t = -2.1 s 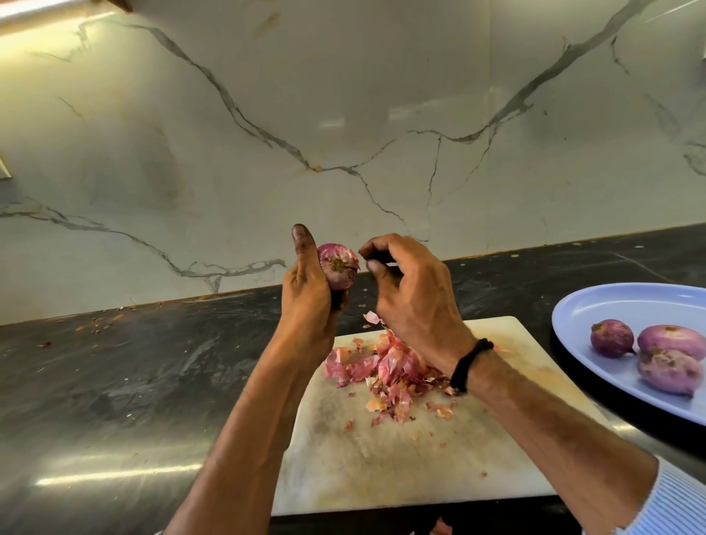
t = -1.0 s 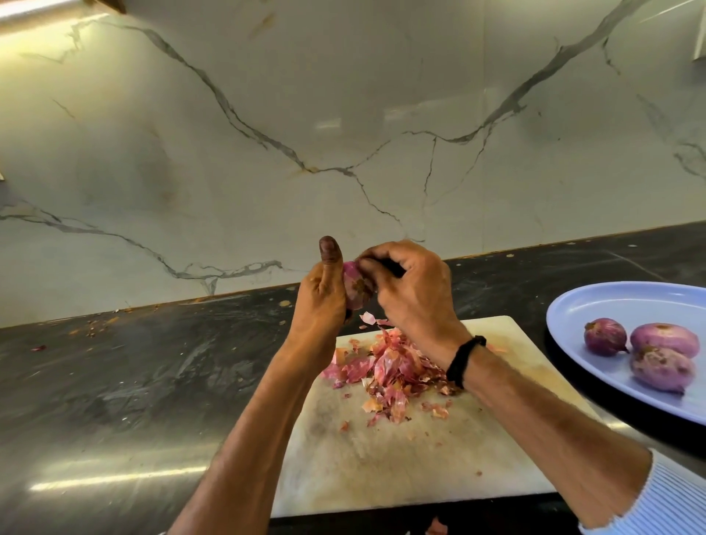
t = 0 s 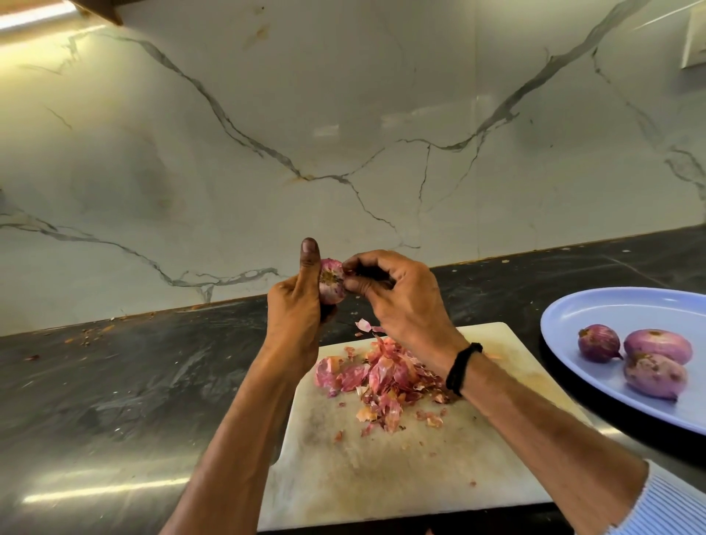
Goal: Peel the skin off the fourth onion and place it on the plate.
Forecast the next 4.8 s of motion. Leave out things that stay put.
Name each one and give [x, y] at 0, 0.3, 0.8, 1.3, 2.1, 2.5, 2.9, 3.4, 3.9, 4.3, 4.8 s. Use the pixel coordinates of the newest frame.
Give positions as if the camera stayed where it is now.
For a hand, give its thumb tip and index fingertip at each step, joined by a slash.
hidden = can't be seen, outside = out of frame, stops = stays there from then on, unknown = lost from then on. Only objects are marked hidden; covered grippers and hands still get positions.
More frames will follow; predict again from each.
left hand: [311, 239]/[341, 282] [310, 237]/[343, 278] [314, 242]/[347, 278] [318, 240]/[356, 266] [314, 242]/[341, 270] [326, 244]/[349, 275] [302, 249]/[331, 284] [307, 243]/[338, 260] [314, 244]/[344, 264] [317, 245]/[343, 267] [323, 247]/[341, 264]
right hand: [350, 282]/[348, 264] [349, 278]/[347, 260] [364, 270]/[360, 264] [348, 296]/[348, 259] [346, 285]/[352, 271] [354, 281]/[353, 275] [371, 297]/[353, 291] [350, 279]/[349, 249] [346, 293]/[340, 268] [347, 296]/[337, 287] [347, 294]/[336, 277]

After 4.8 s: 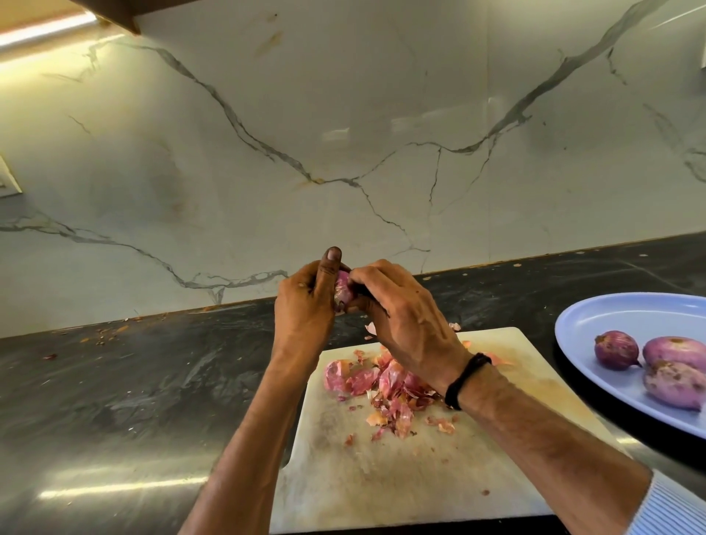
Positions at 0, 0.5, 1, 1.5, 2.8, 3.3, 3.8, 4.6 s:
small red onion: [343, 289] [337, 290] [341, 292] [324, 286] [315, 280] [342, 276] [343, 282] [340, 285]
left hand: [335, 251]/[352, 268] [317, 249]/[346, 276] [328, 250]/[352, 277] [293, 248]/[332, 289] [281, 250]/[326, 277] [318, 243]/[354, 271] [324, 248]/[347, 274] [320, 252]/[341, 269]
right hand: [358, 298]/[348, 280] [355, 297]/[354, 284] [357, 287]/[355, 278] [366, 303]/[354, 296] [364, 310]/[353, 297] [345, 299]/[356, 262] [354, 297]/[357, 284] [353, 294]/[360, 281]

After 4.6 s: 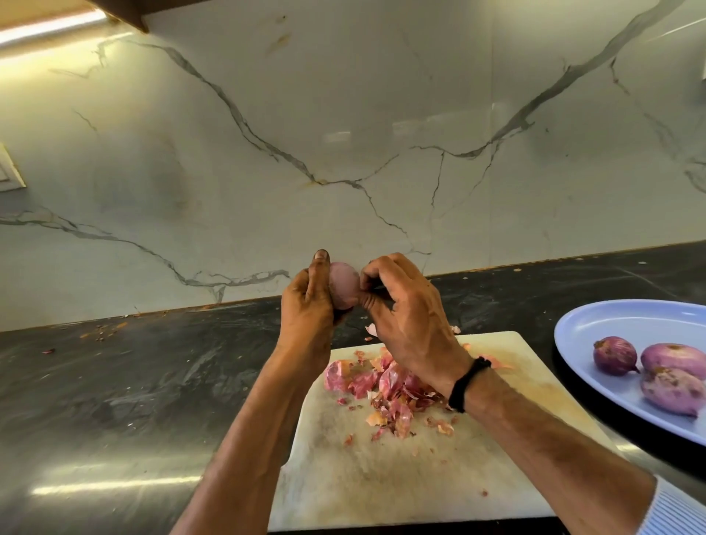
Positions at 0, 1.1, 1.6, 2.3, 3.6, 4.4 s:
small red onion: [343, 285] [338, 291] [348, 302] [373, 270] [389, 274] [387, 271]
left hand: [324, 251]/[344, 269] [332, 256]/[343, 279] [346, 259]/[357, 301] [348, 263]/[359, 256] [374, 272]/[372, 251] [368, 263]/[373, 246]
right hand: [356, 294]/[363, 281] [378, 282]/[381, 277] [367, 304]/[355, 249] [366, 287]/[371, 251] [407, 251]/[380, 256] [402, 246]/[374, 259]

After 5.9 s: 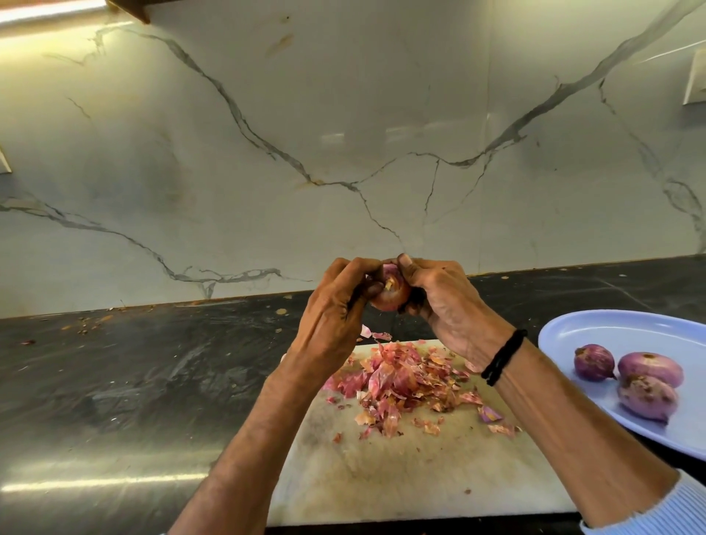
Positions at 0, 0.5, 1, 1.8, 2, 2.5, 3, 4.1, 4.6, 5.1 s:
left hand: [371, 284]/[384, 266] [375, 284]/[387, 268] [372, 290]/[385, 267] [380, 290]/[386, 266] [385, 293]/[392, 269] [375, 287]/[379, 271] [377, 297]/[383, 269] [358, 281]/[363, 269] [370, 281]/[366, 275] [367, 288]/[366, 286]
right hand: [400, 258]/[379, 271] [403, 258]/[386, 271] [405, 260]/[386, 272] [398, 262]/[383, 282] [400, 262]/[389, 284] [402, 256]/[386, 266] [397, 264]/[383, 277] [399, 264]/[382, 273] [392, 273]/[387, 267] [382, 283]/[384, 274]

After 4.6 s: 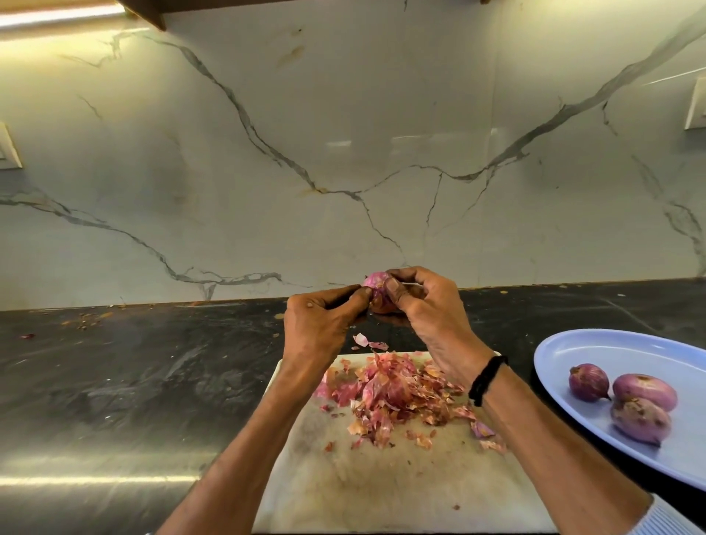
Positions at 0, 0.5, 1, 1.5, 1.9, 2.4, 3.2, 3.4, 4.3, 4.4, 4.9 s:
left hand: [367, 292]/[364, 286] [364, 299]/[362, 297] [359, 286]/[363, 272] [364, 288]/[362, 278] [364, 293]/[360, 284] [364, 292]/[363, 283] [366, 295]/[365, 284] [367, 298]/[365, 288] [358, 290]/[362, 278] [366, 291]/[368, 280] [365, 306]/[363, 298]
right hand: [389, 284]/[385, 278] [379, 294]/[381, 285] [387, 283]/[390, 275] [380, 298]/[380, 268] [371, 308]/[375, 272] [376, 305]/[379, 268] [376, 305]/[380, 269] [375, 311]/[378, 275] [380, 302]/[383, 268] [383, 301]/[386, 267] [370, 322]/[373, 283]

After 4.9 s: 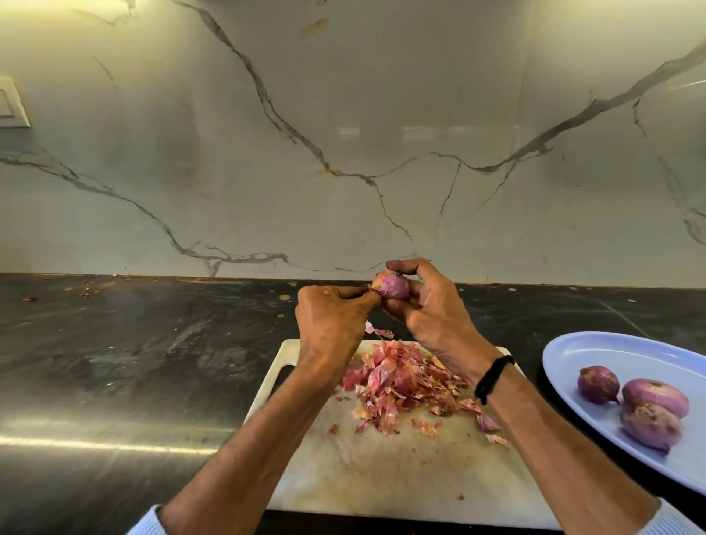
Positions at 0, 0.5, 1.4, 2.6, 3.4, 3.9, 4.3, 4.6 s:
small red onion: [390, 286] [388, 287] [404, 271] [397, 291] [413, 278] [409, 280] [417, 271] [413, 272]
left hand: [378, 291]/[376, 283] [376, 286]/[379, 297] [378, 270]/[374, 261] [381, 280]/[368, 280] [395, 282]/[393, 261] [362, 272]/[368, 258] [395, 280]/[388, 270] [396, 277]/[390, 273]
right hand: [381, 308]/[387, 269] [375, 307]/[385, 268] [403, 288]/[403, 254] [403, 306]/[390, 274] [424, 274]/[400, 260] [425, 271]/[396, 265] [417, 281]/[405, 252] [411, 287]/[401, 252]

